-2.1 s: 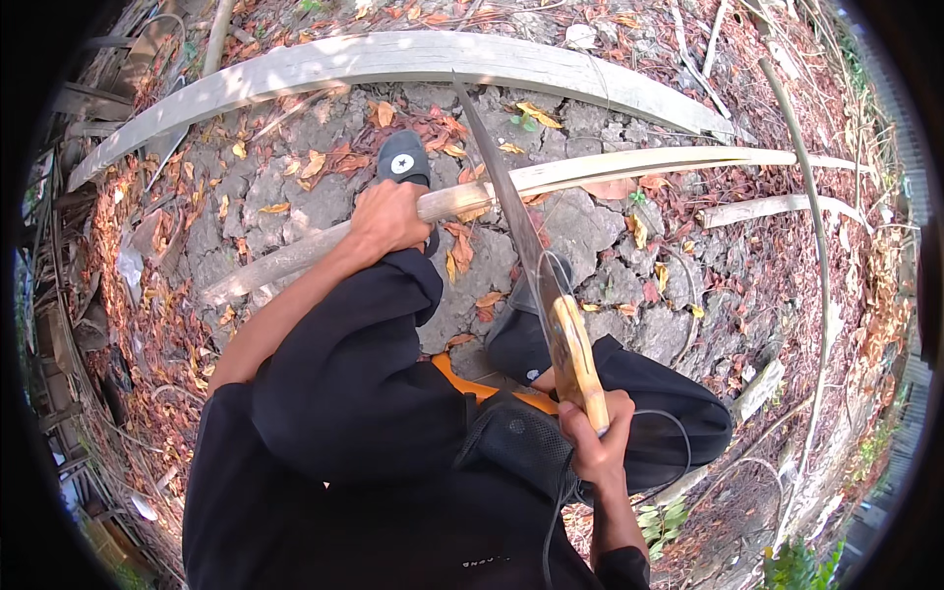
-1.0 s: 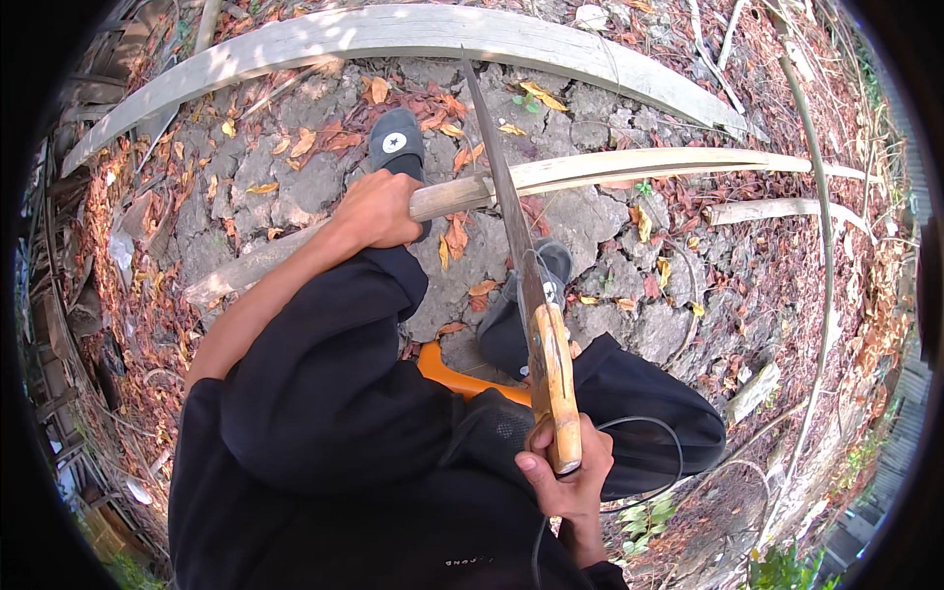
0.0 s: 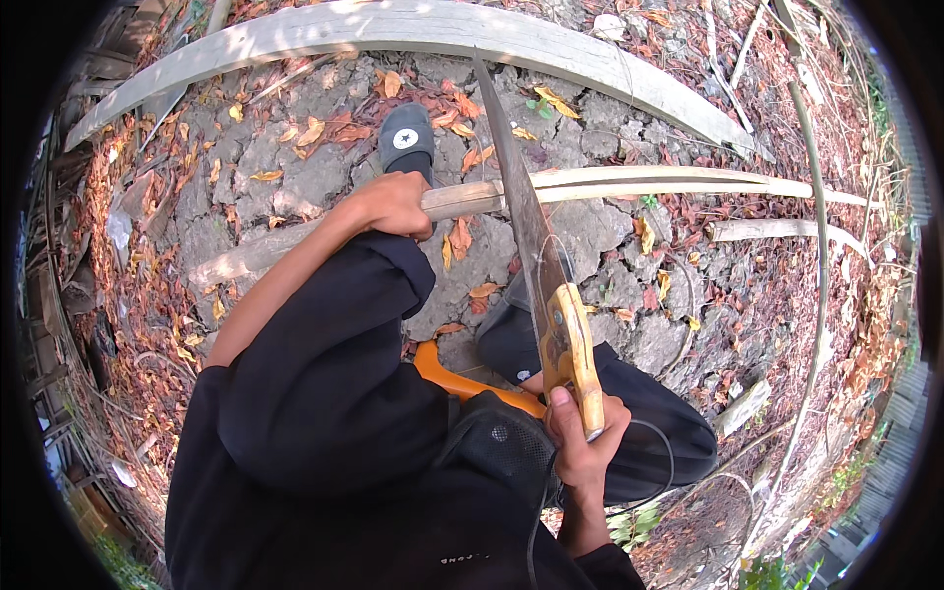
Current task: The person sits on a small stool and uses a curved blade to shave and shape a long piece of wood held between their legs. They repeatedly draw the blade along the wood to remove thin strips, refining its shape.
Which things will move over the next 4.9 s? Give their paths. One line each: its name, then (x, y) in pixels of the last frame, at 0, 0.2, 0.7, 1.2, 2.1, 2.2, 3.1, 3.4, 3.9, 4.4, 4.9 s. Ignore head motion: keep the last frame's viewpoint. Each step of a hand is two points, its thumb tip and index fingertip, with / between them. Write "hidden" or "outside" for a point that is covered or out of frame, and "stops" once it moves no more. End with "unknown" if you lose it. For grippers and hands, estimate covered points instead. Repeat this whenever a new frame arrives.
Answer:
hand saw with wooden handle: (538, 258) (557, 248) (544, 266) (536, 299) (545, 216) (530, 234) (547, 283) (554, 307) (546, 309) stops
left hand: (412, 235)/(413, 219) (415, 237)/(412, 223) (414, 238)/(414, 218) (417, 234)/(411, 224) (433, 212)/(439, 178) (430, 217)/(434, 191) (440, 231)/(436, 222) (431, 235)/(426, 226) (432, 236)/(432, 232) (426, 235)/(417, 229) (433, 235)/(423, 229)
right hand: (553, 390)/(553, 419) (621, 361)/(607, 402) (553, 408)/(549, 423) (532, 449)/(535, 457) (569, 323)/(563, 359) (531, 361)/(539, 391) (550, 444)/(550, 463) (555, 489)/(570, 474) (556, 479)/(555, 487) (561, 480)/(553, 487) (539, 460)/(540, 468)

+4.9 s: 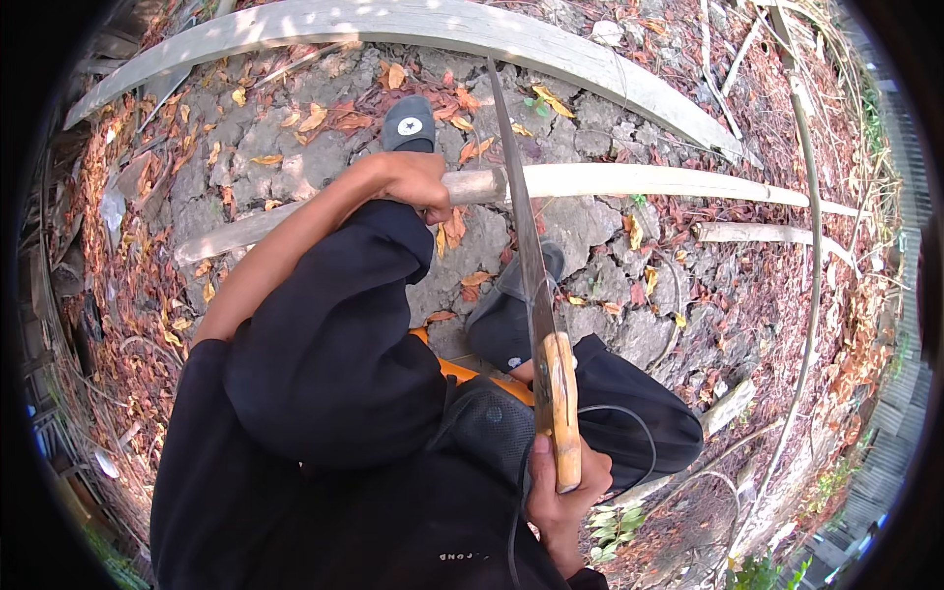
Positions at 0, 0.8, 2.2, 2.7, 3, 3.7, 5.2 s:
hand saw with wooden handle: (535, 285) (530, 251) (544, 307) (541, 319) (545, 309) (560, 344) (569, 326)
right hand: (532, 436)/(534, 444) (533, 404)/(530, 404) (554, 468)/(546, 471) (533, 523)/(552, 522) (579, 543)/(566, 545) (607, 550)/(577, 568) (660, 495)/(608, 530)

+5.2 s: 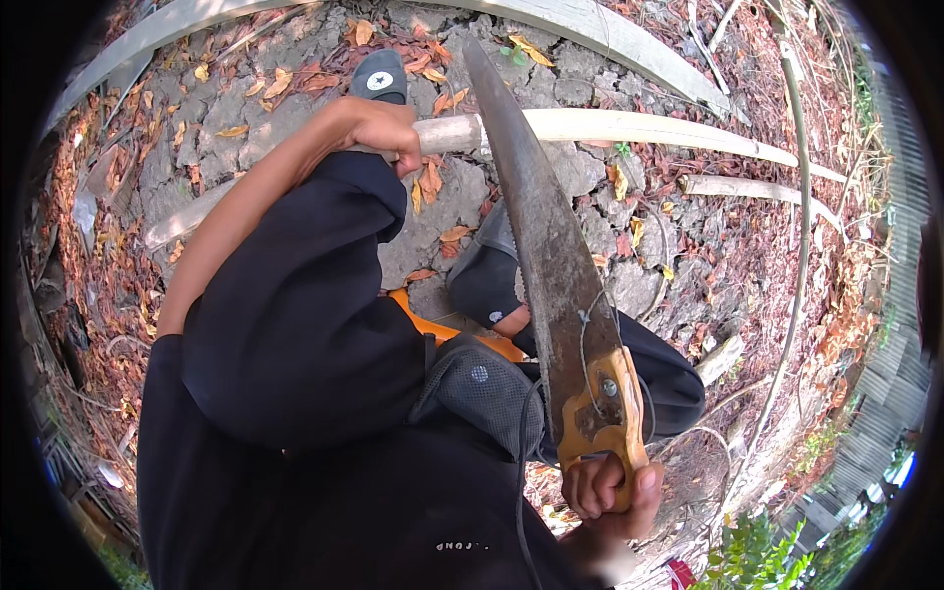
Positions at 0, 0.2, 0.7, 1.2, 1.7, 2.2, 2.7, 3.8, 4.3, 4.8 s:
hand saw with wooden handle: (561, 280) (547, 234) (556, 275) (518, 218) (508, 221) (532, 236) (555, 253) (554, 241) (540, 213) (541, 251)
long partly shaved wooden stick: (468, 133) (469, 135) (466, 134) (472, 137) (460, 135) (466, 135) (465, 92) (467, 130) (470, 122) (462, 132)
left hand: (397, 170)/(392, 170) (393, 168)/(390, 168) (400, 173)/(395, 170) (400, 175)/(398, 168) (401, 176)/(396, 172) (402, 175)/(397, 166) (391, 119)/(388, 97) (403, 150)/(405, 129) (398, 136)/(403, 116) (402, 148)/(402, 128)
right hand: (664, 460)/(611, 497) (631, 377)/(593, 435) (642, 463)/(595, 505) (563, 409)/(554, 448) (548, 413)/(546, 452) (600, 426)/(565, 460) (626, 457)/(591, 474) (609, 396)/(582, 441) (609, 380)/(581, 431) (618, 411)/(589, 453)

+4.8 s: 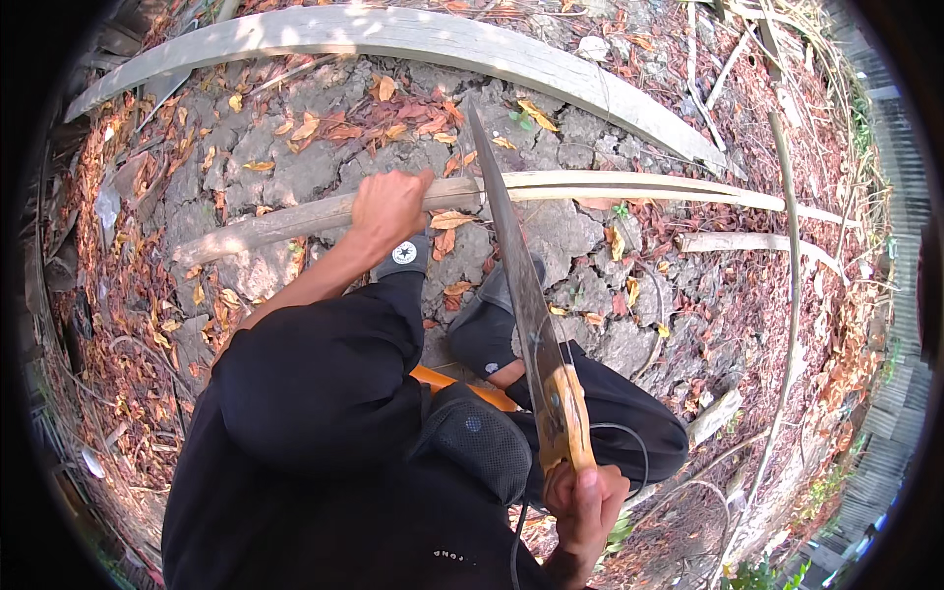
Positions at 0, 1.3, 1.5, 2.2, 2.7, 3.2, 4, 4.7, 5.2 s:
hand saw with wooden handle: (528, 302) (526, 247) (521, 278) (518, 250) (524, 295) (536, 281) (513, 242) (502, 277) (529, 266)
long partly shaved wooden stick: (469, 192) (472, 203) (473, 215) (472, 208) (470, 199) (475, 199) (470, 194) (465, 174) (465, 194)
left hand: (414, 202)/(416, 183) (422, 235)/(433, 218) (423, 241)/(439, 220) (408, 229)/(432, 198) (407, 218)/(419, 201) (411, 217)/(420, 202) (412, 206)/(419, 187) (415, 194)/(417, 176) (411, 210)/(420, 194)
right hand: (592, 448)/(565, 489) (593, 412)/(569, 453) (581, 460)/(561, 490) (561, 421)/(547, 460) (582, 468)/(559, 506) (592, 436)/(565, 482) (552, 408)/(547, 456) (537, 456)/(532, 490) (573, 445)/(547, 443)

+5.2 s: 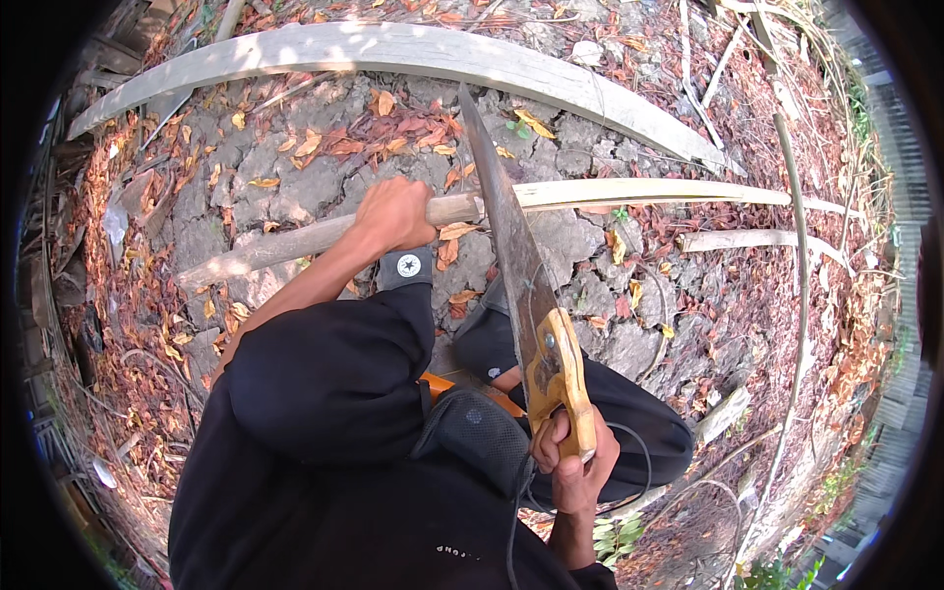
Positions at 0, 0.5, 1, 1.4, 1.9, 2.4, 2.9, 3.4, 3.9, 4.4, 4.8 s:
hand saw with wooden handle: (525, 276) (504, 254) (517, 277) (529, 288) (526, 290) (501, 254) (510, 288) (519, 279) (501, 249) (528, 294) (530, 290)
long partly shaved wooden stick: (466, 206) (468, 201) (462, 195) (469, 192) (466, 200) (463, 198) (460, 199) (469, 197) (466, 192) (467, 185) (469, 185)
left hand: (414, 224)/(423, 207) (413, 232)/(424, 214) (410, 210)/(423, 190) (412, 214)/(422, 194) (417, 218)/(428, 200) (416, 222)/(426, 202) (411, 218)/(421, 199) (417, 215)/(427, 193) (417, 218)/(426, 198) (414, 206)/(425, 184) (413, 207)/(427, 184)
right hand: (570, 447)/(548, 446) (546, 400)/(524, 433) (576, 434)/(551, 472) (594, 455)/(564, 494) (602, 444)/(566, 488) (551, 396)/(538, 444) (553, 439)/(535, 479) (560, 426)/(542, 470) (545, 381)/(531, 435) (583, 450)/(558, 494) (605, 453)/(571, 501)

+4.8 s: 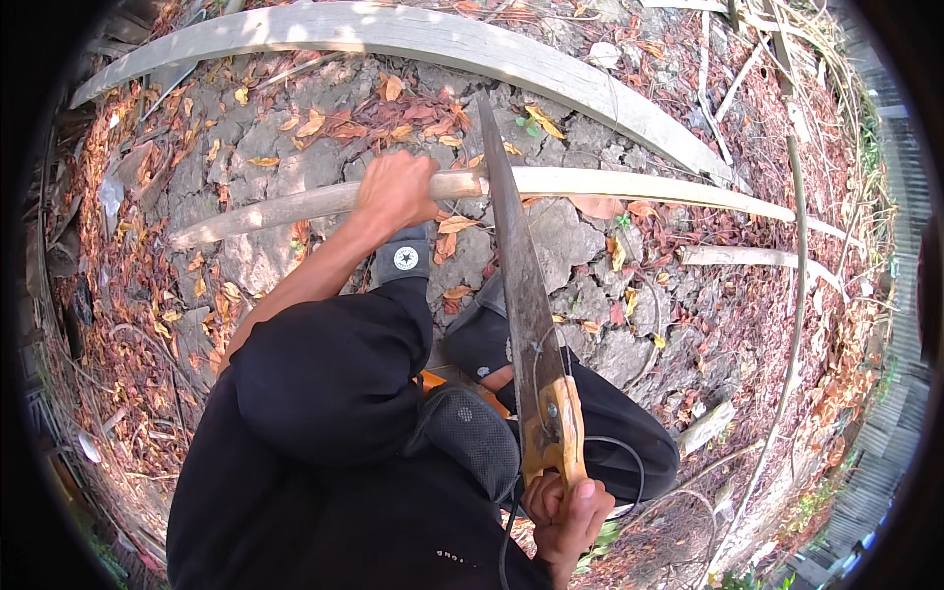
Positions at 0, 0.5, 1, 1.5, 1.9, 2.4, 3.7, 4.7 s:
hand saw with wooden handle: (528, 299) (511, 244) (510, 242) (524, 298) (524, 289) (509, 232) (520, 299) (501, 274)
right hand: (591, 468)/(553, 510) (560, 386)/(535, 441) (553, 394)/(528, 441) (578, 465)/(543, 504) (566, 445)/(538, 487) (572, 377)/(543, 431) (573, 478)/(543, 509) (525, 406)/(514, 434)

